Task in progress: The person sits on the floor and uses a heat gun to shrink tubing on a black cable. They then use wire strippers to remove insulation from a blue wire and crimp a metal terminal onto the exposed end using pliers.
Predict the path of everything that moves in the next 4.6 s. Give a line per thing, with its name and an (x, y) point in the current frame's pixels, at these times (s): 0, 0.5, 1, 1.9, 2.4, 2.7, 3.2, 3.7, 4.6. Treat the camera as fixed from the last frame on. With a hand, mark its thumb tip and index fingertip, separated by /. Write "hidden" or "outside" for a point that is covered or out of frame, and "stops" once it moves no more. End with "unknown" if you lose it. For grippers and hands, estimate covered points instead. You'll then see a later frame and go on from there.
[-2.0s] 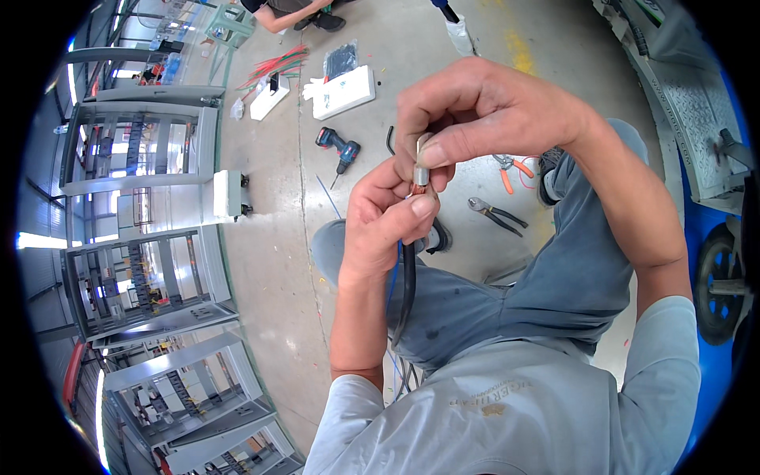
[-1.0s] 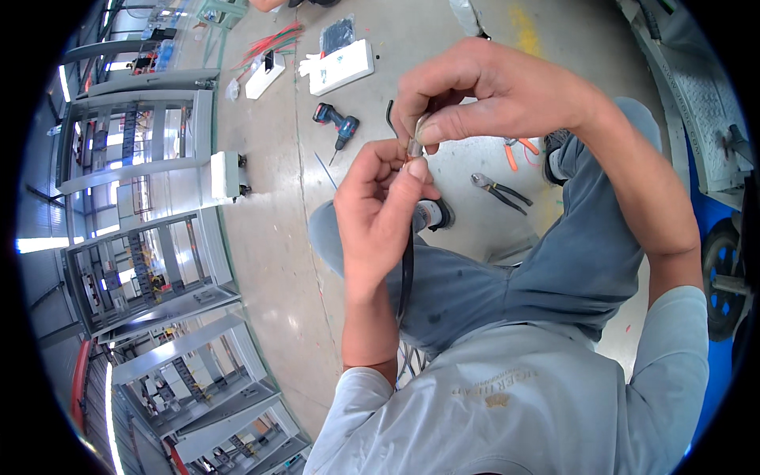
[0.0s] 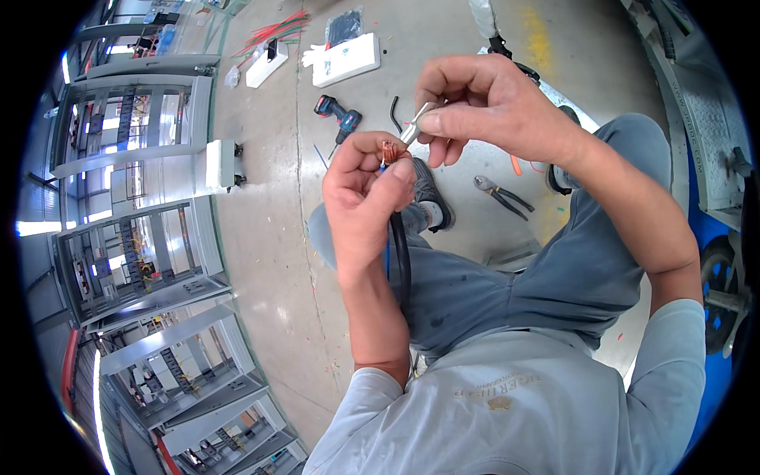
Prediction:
thick black cable: (403, 255) (409, 271) (409, 267) (411, 250) (408, 245) (405, 236) (405, 254) (399, 230) (394, 255)
thin blue wire: (387, 255) (377, 172) (384, 170) hidden hidden (388, 226) (392, 191) (380, 226) hidden
left hand: (402, 160)/(397, 146) (394, 145)/(393, 144) (398, 156)/(400, 144) (393, 153)/(397, 143) (398, 153)/(401, 146) (399, 151)/(402, 145) (405, 151)/(406, 143) (404, 145)/(408, 140) (411, 151)/(406, 139)
right hand: (427, 120)/(428, 123) (427, 127)/(429, 124) (431, 134)/(428, 129) (420, 126)/(413, 127) (417, 127)/(412, 126) (419, 127)/(413, 126) (421, 127)/(414, 123) (424, 126)/(415, 119) (423, 127)/(416, 117)

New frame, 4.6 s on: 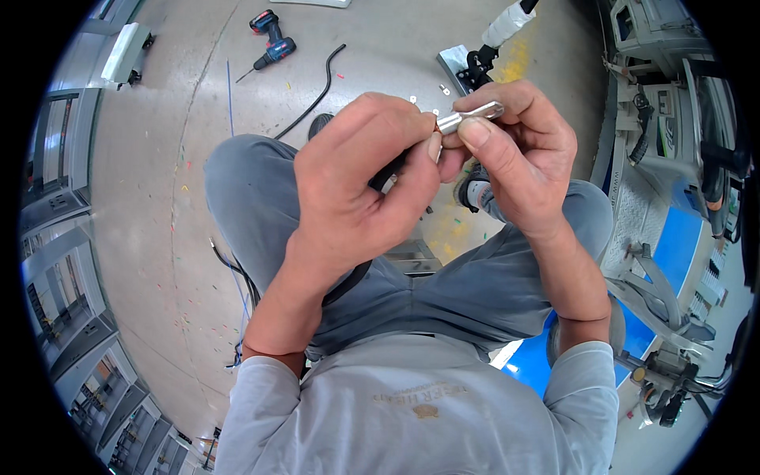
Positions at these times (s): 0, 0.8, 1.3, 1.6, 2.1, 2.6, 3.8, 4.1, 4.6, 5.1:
silver ring terminal lug: (463, 118) (466, 118) (462, 116) (464, 113) (470, 117) (466, 114) (451, 108) (448, 108) (449, 108) (440, 101)
thick black cable: (355, 277) (359, 271) (351, 279) (363, 258) (365, 251) stops
thin blue wire: hidden (379, 173) (341, 228) (320, 260) (337, 236) (337, 228) (326, 239) (332, 234) (372, 150) (341, 233)
left hand: (424, 142)/(435, 127) (426, 149)/(430, 134) (424, 150)/(434, 130) (423, 137)/(437, 132) (428, 124)/(422, 133) (429, 125)/(423, 133) (418, 132)/(423, 127) (414, 124)/(417, 129) (423, 143)/(423, 124) (418, 138)/(420, 121)
right hand: (470, 129)/(459, 107) (470, 130)/(462, 110) (466, 129)/(456, 107) (467, 125)/(459, 109) (475, 128)/(464, 109) (470, 126)/(463, 109) (455, 116)/(453, 108) (455, 114)/(450, 109) (458, 113)/(449, 108) (448, 100)/(437, 104)

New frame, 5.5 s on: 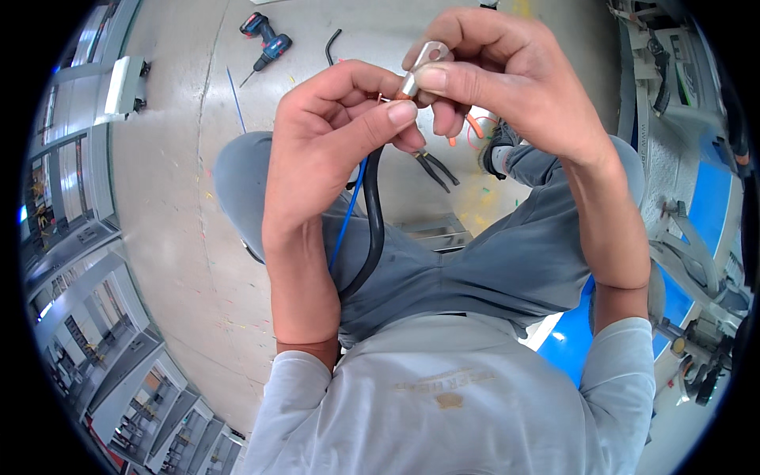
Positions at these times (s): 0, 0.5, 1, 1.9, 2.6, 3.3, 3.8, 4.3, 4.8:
thin blue wire: (348, 216) (335, 216) (338, 231) (254, 305) (279, 326) (269, 307) (272, 317) (273, 324) (264, 303)
left hand: (404, 107)/(410, 92) (371, 121)/(391, 104) (375, 139)/(373, 117) (368, 124)/(377, 96) (376, 127)/(381, 104) (372, 127)/(379, 114) (374, 123)/(376, 119) (371, 126)/(371, 123) (368, 126)/(367, 128)
right hand: (427, 62)/(421, 77) (428, 66)/(419, 67) (429, 68)/(403, 64) (426, 65)/(404, 75) (425, 71)/(406, 81) (419, 68)/(403, 78) (418, 72)/(404, 75) (419, 67)/(397, 73) (416, 71)/(396, 71)

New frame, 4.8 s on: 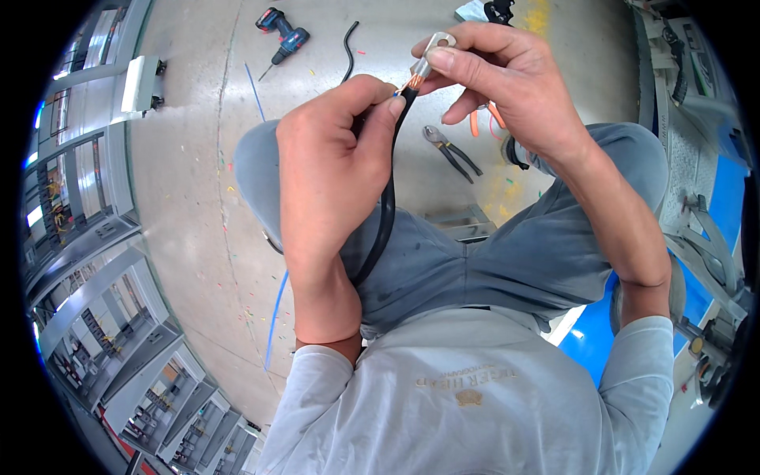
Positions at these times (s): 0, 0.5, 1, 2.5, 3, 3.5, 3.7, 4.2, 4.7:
thick black cable: (387, 211) (385, 214) (389, 214) (384, 223) (382, 225) (378, 248) (379, 248) (398, 190) (419, 128)
thin blue wire: (283, 287) (286, 275) (278, 239) (276, 262) (278, 263) (294, 267) (292, 260) (305, 265) (310, 270)
left hand: (391, 107)/(390, 109) (391, 111)/(391, 105) (393, 105)/(391, 106) (390, 103)/(389, 105) (389, 99)/(385, 103) (397, 100)/(392, 104) (399, 104)/(390, 105) (407, 111)/(409, 105) (403, 122)/(406, 115)
right hand: (438, 50)/(417, 53) (434, 48)/(416, 53) (438, 51)/(421, 55) (445, 50)/(426, 49) (444, 49)/(425, 50) (439, 60)/(424, 57) (435, 78)/(420, 53) (429, 87)/(418, 60) (417, 82)/(405, 63)

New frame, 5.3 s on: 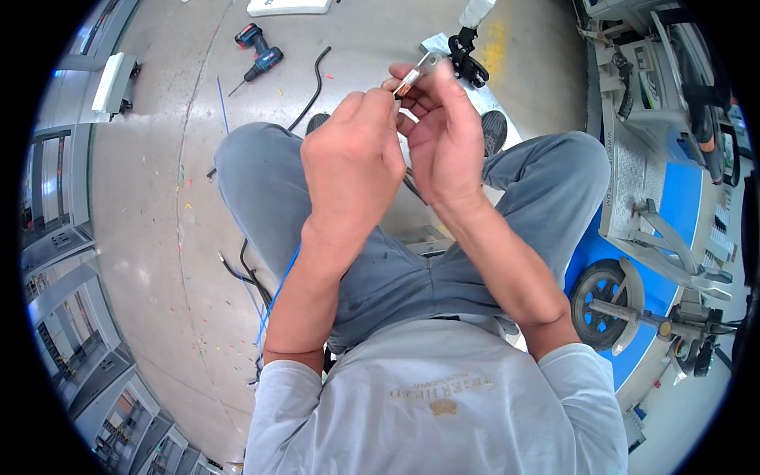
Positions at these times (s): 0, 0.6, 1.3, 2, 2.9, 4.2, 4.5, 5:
silver ring terminal lug: (419, 68) (432, 77) (434, 84) (432, 87) (444, 106) (484, 144) (492, 157) (491, 159)
thick black cable: (395, 97) (373, 224) (381, 215) (381, 221) (379, 239) (382, 279) (385, 281) (382, 299)
thin blue wire: (292, 264) (274, 342) (399, 117) (407, 111) (409, 131) (415, 154) (423, 163) (435, 163)
left hand: (390, 111)/(391, 107) (399, 107)/(398, 102) (398, 126)/(391, 121) (408, 121)/(406, 115) (423, 144)/(418, 141) (437, 170)/(427, 172) (441, 178)/(434, 179) (444, 174)/(433, 162)
right hand: (435, 70)/(398, 70) (441, 72)/(412, 75) (444, 83)/(414, 84) (443, 83)/(413, 89) (453, 92)/(448, 106) (503, 141)/(502, 136) (510, 162)/(521, 143) (507, 145)/(517, 174)

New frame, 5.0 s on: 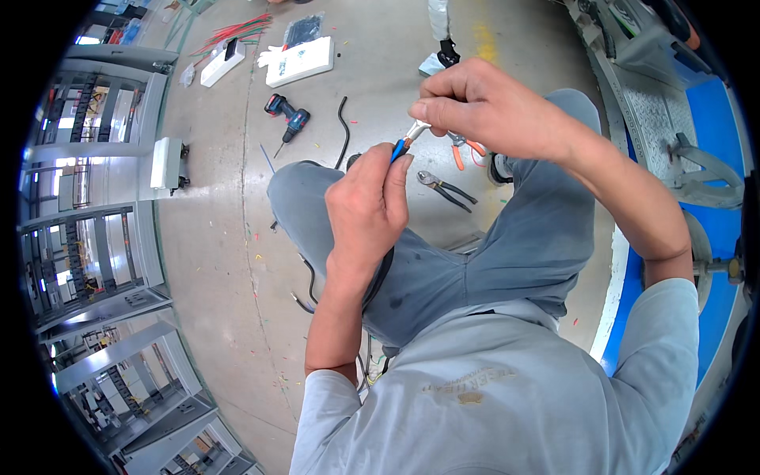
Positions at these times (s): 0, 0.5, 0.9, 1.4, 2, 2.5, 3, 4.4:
silver ring terminal lug: (418, 128) (415, 147) (418, 140) (414, 131) (407, 136) (381, 106) (341, 119) (367, 108)
thick black cable: (385, 266) (368, 270) (379, 273) (382, 248) (383, 244) (367, 240) (332, 143) (363, 234)
thin blue wire: (397, 151) (392, 174) (400, 162) (393, 159) (343, 226) (318, 209) (297, 185) (314, 210)
black-handled cutting pliers: (445, 189) (445, 189) (445, 189) (445, 189) (445, 189) (445, 189) (440, 190) (444, 17)
left hand: (404, 156)/(397, 151) (402, 181)/(411, 182) (410, 170)/(409, 161) (389, 170)/(378, 157) (375, 187)/(405, 173) (351, 157)/(379, 140) (321, 148)/(345, 142) (348, 154)/(374, 143)
right hand: (418, 112)/(455, 132) (432, 152)/(417, 127) (421, 132)/(457, 126) (413, 120)/(434, 123) (406, 126)/(429, 123) (400, 94)/(407, 107) (445, 205)/(453, 183) (436, 76)/(425, 56)

